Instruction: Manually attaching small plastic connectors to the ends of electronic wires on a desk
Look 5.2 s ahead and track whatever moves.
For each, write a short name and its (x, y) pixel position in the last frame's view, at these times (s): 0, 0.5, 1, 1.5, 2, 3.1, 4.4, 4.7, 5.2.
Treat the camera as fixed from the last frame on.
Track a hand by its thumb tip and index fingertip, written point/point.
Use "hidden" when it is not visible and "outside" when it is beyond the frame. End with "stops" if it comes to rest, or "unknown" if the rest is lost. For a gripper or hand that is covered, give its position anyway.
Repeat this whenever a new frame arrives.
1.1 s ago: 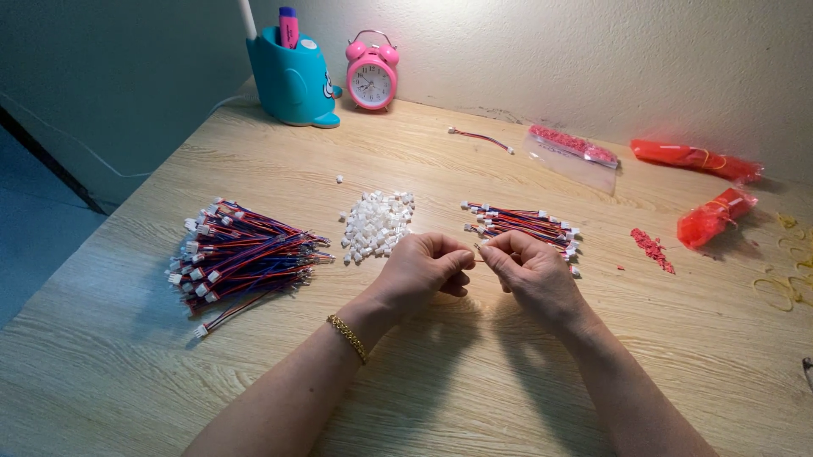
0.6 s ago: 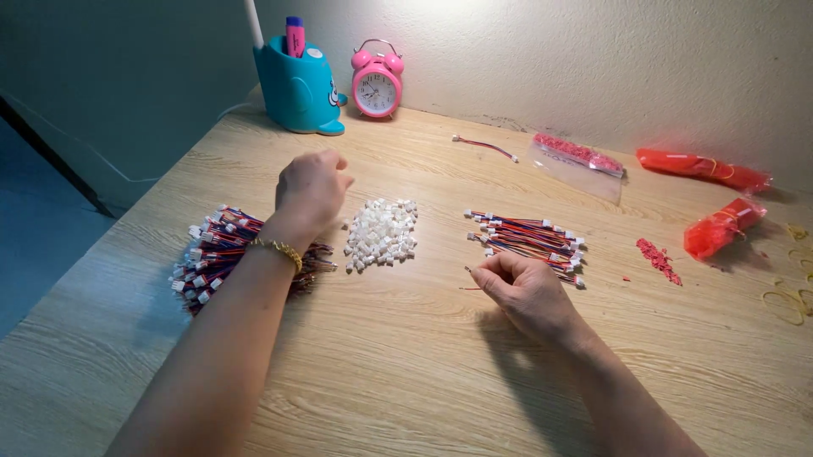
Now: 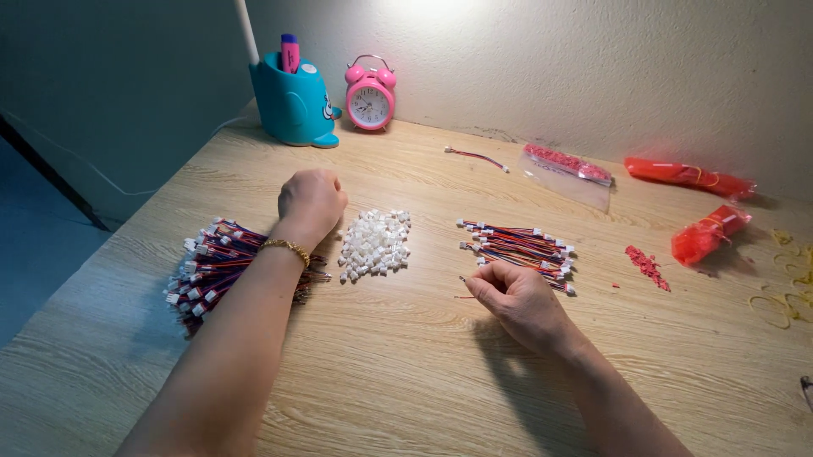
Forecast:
left hand: (337, 195)/(339, 195) (458, 294)/(456, 284) (467, 292)/(462, 284) (455, 277)/(458, 271) (453, 280)/(459, 274) (458, 283)/(461, 277) (459, 279)/(463, 273) (450, 267)/(456, 262) (445, 267)/(450, 263)
right hand: (469, 284)/(468, 288) (471, 276)/(470, 281) (463, 277)/(461, 283) (469, 281)/(469, 287) (472, 283)/(470, 288) (470, 292)/(474, 301) (467, 282)/(468, 289) (462, 272)/(458, 268) (463, 285)/(464, 284)

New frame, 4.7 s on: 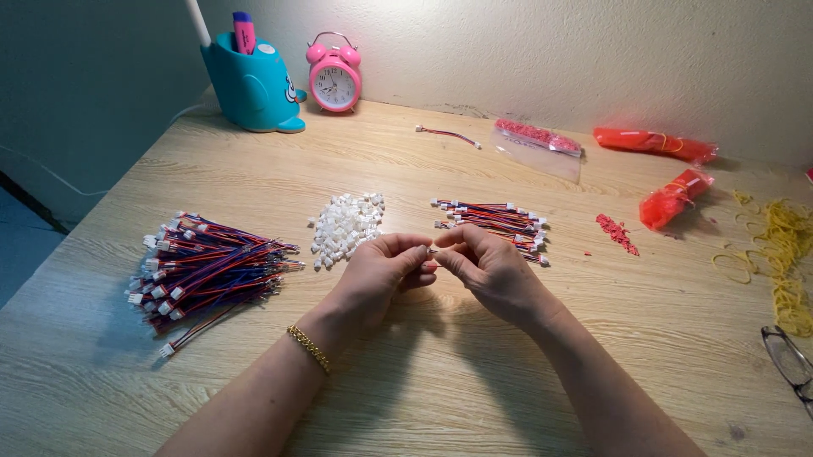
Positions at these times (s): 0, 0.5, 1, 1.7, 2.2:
right hand: (436, 251)/(432, 248) (438, 265)/(439, 264) (439, 258)/(443, 257) (440, 257)/(444, 260) (442, 250)/(446, 250)

